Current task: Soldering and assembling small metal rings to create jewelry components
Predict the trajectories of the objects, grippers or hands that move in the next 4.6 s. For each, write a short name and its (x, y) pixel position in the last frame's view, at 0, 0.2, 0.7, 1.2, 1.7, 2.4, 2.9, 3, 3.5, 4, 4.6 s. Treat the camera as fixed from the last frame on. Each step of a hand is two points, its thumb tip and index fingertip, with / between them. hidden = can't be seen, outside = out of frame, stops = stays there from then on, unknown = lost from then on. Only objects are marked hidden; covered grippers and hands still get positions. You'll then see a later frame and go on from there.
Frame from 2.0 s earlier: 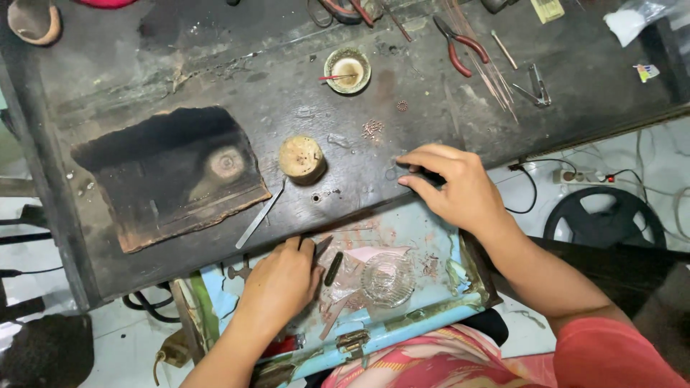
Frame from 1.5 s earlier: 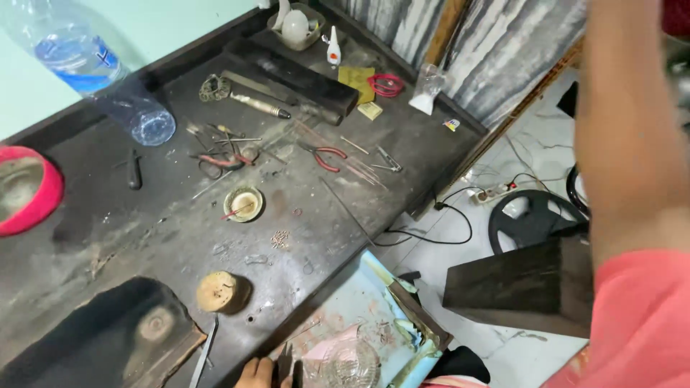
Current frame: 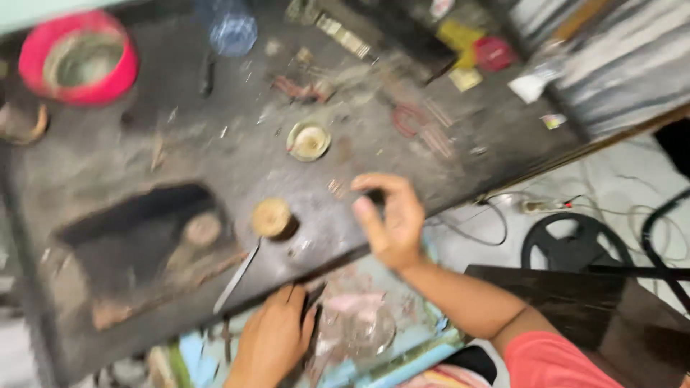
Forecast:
metal tweezers: (236, 278) (236, 278) (236, 278) (234, 258) (231, 253) (218, 278) (233, 286) (246, 282) (255, 279) (250, 277) (246, 277)
tiny copper ring: hidden hidden hidden hidden hidden (342, 170) (321, 214) (310, 235) (321, 251) (319, 243) (318, 240)
left hand: (314, 311)/(303, 302) (309, 315)/(300, 304) (289, 286)/(280, 288) (236, 271)/(226, 272) (232, 277)/(227, 270) (229, 273)/(227, 270) (247, 276)/(242, 283) (255, 276)/(249, 283) (262, 275)/(255, 284) (253, 275)/(248, 284) (249, 275)/(249, 273)
right hand: (362, 199)/(368, 182) (373, 192)/(376, 179) (371, 171)/(376, 157) (375, 165)/(378, 153) (333, 191)/(329, 184) (346, 173)/(344, 170) (326, 209)/(327, 201) (315, 233)/(315, 217) (324, 251)/(320, 240) (322, 243)/(319, 228) (320, 241)/(316, 231)

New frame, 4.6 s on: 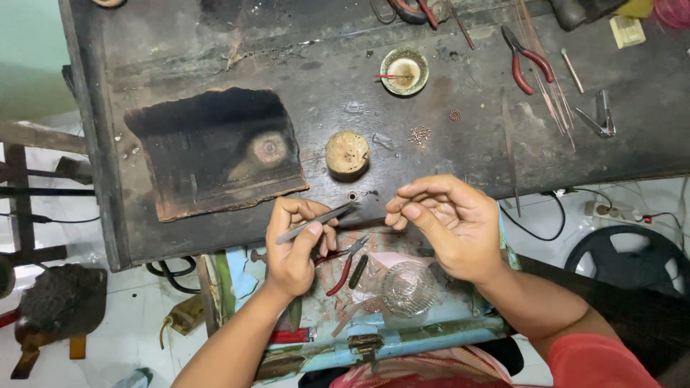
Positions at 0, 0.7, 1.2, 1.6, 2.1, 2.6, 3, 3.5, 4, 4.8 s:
metal tweezers: (315, 223) (317, 222) (318, 223) (318, 222) (310, 260) (350, 244) (347, 237) (371, 213) (401, 196) (407, 204)
tiny copper ring: (402, 205) (401, 216) (405, 210) (407, 208) (406, 210) (408, 213) (410, 213) (423, 199) (436, 179) (437, 180)
left hand: (315, 221)/(313, 218) (318, 223)/(332, 208) (318, 223)/(337, 209) (317, 224)/(338, 205) (336, 247)/(325, 241) (376, 236)/(368, 231) (371, 230)/(363, 227) (397, 207)/(391, 204) (419, 191)/(419, 187) (424, 196)/(425, 193)
right hand: (405, 206)/(403, 194) (404, 216)/(408, 209) (409, 214)/(413, 200) (411, 213)/(411, 199) (411, 214)/(408, 202) (411, 217)/(414, 208) (410, 217)/(413, 209) (530, 117)/(508, 113) (529, 100)/(506, 96) (528, 102)/(496, 94)

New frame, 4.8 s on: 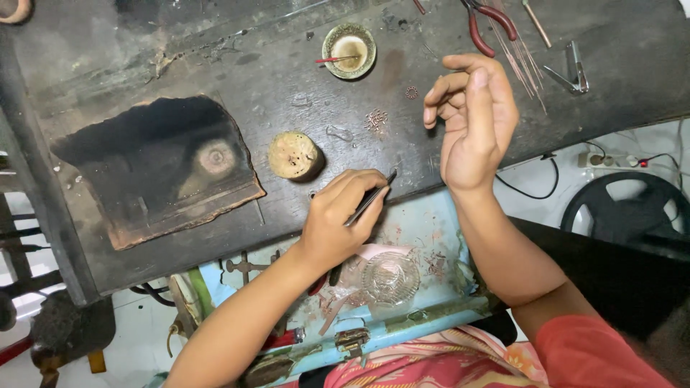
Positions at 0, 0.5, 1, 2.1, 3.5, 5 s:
metal tweezers: (368, 200) (302, 215) (290, 215) (272, 223) (286, 232) (342, 215)
tiny copper ring: hidden (354, 144) (366, 191) (365, 200) (346, 199) (371, 183)
left hand: (384, 190)/(385, 186) (325, 194)/(315, 197) (311, 193)/(305, 196) (294, 204)/(287, 204) (310, 222)/(298, 218) (359, 201)/(353, 199)
right hand: (479, 75)/(447, 67) (359, 149)/(356, 142) (367, 192)/(367, 182) (368, 194)/(363, 194) (356, 202)/(379, 177) (459, 88)/(464, 88)

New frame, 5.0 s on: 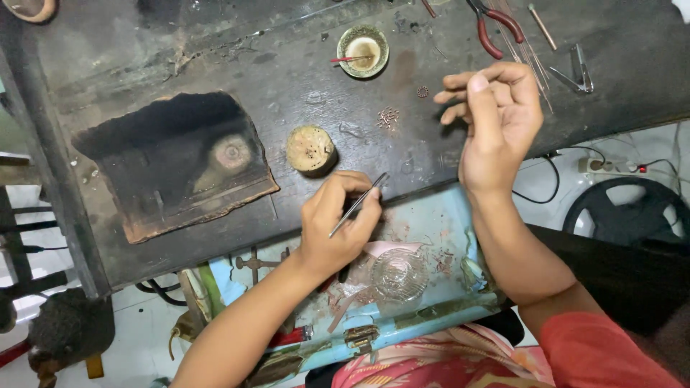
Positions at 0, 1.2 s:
metal tweezers: (357, 205) (383, 194)
tiny copper ring: (386, 174) (408, 163)
left hand: (374, 191)/(367, 189) (398, 183)/(394, 181)
right hand: (473, 80)/(477, 80) (460, 73)/(457, 83)

